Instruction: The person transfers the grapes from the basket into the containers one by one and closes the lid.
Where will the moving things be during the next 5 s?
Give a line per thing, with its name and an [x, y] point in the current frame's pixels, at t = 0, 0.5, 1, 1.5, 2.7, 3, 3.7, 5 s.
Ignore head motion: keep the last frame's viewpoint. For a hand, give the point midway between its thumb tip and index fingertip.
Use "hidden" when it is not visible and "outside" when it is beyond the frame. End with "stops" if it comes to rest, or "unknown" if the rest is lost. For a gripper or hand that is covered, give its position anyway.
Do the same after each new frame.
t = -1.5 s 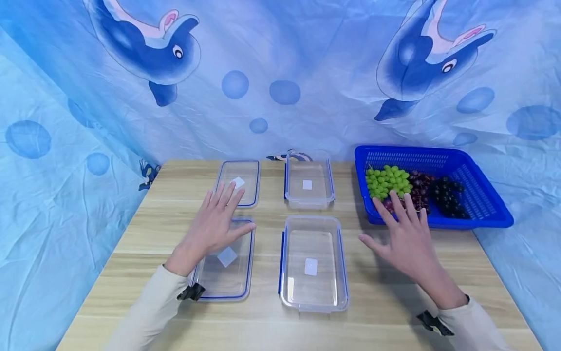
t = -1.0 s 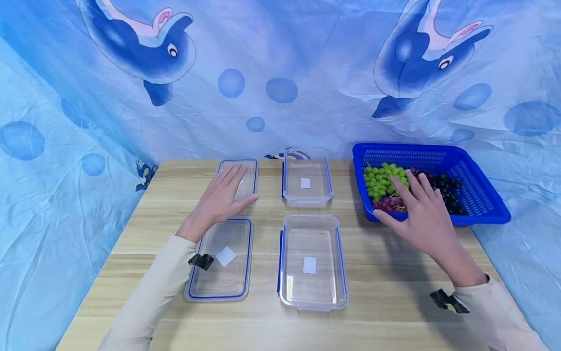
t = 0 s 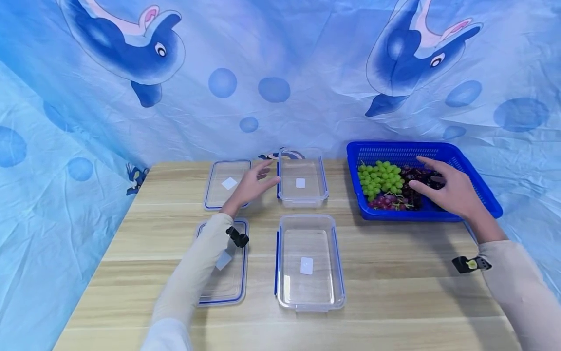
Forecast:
bunch of black grapes: [436, 183] [436, 183] [436, 183] [436, 183] [438, 186] [440, 183] [451, 172] [360, 145]
right hand: [415, 169] [439, 163] [443, 171] [442, 179] [438, 194] [440, 191] [452, 173] [359, 145]

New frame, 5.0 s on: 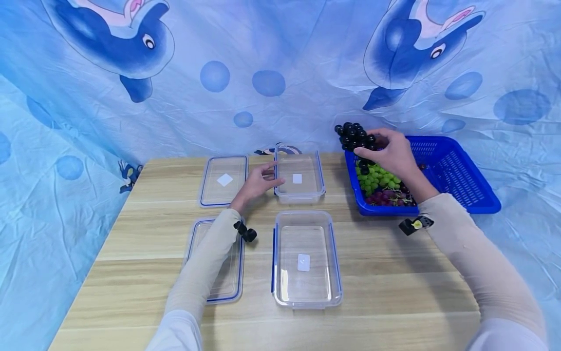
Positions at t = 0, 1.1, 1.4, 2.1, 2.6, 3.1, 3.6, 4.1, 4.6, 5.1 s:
bunch of black grapes: [358, 141] [299, 152] [296, 157] [288, 168] stops
right hand: [357, 140] [293, 147] [290, 152] [285, 171] [285, 178] [293, 164] [335, 143] [400, 144] [417, 160] [416, 170]

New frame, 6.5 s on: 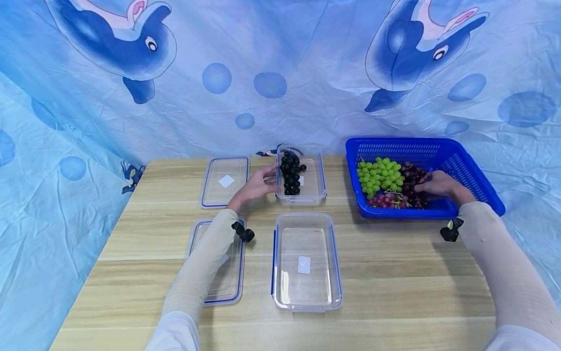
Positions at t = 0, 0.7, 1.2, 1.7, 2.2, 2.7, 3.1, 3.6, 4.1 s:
bunch of dark red grapes: [415, 182] [418, 182] [420, 172] [397, 158] [366, 139] [324, 141] [307, 154] [305, 171] [305, 172]
right hand: [417, 187] [427, 177] [427, 164] unknown

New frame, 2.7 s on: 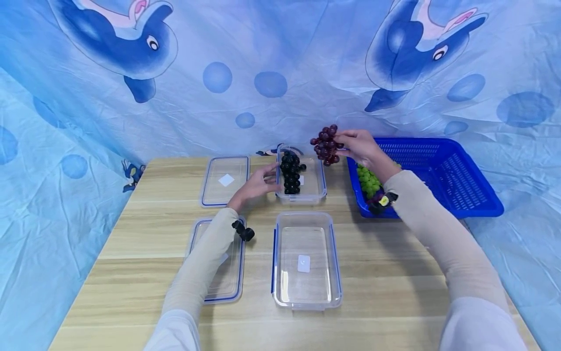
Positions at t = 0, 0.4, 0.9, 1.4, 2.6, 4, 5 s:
bunch of dark red grapes: [327, 145] [310, 157] [308, 174] [307, 174] [310, 175] [309, 180] [309, 180]
left hand: [276, 174] [276, 175] [276, 175] [276, 175] [276, 175] [244, 157] [200, 164]
right hand: [330, 136] [311, 149] [308, 164] [300, 158] [300, 163] [279, 148] [238, 161]

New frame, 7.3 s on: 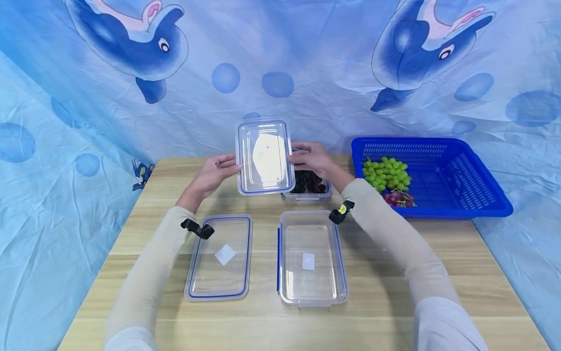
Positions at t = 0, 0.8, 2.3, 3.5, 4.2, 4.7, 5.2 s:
small clear lid with blue seal: [265, 156] [301, 137] [302, 148] [304, 156] [305, 163] stops
left hand: [233, 160] [270, 143] [270, 139] [276, 149] [279, 159] stops
right hand: [284, 151] [322, 136] [327, 135] [323, 150] [320, 157] [318, 160] [317, 162]

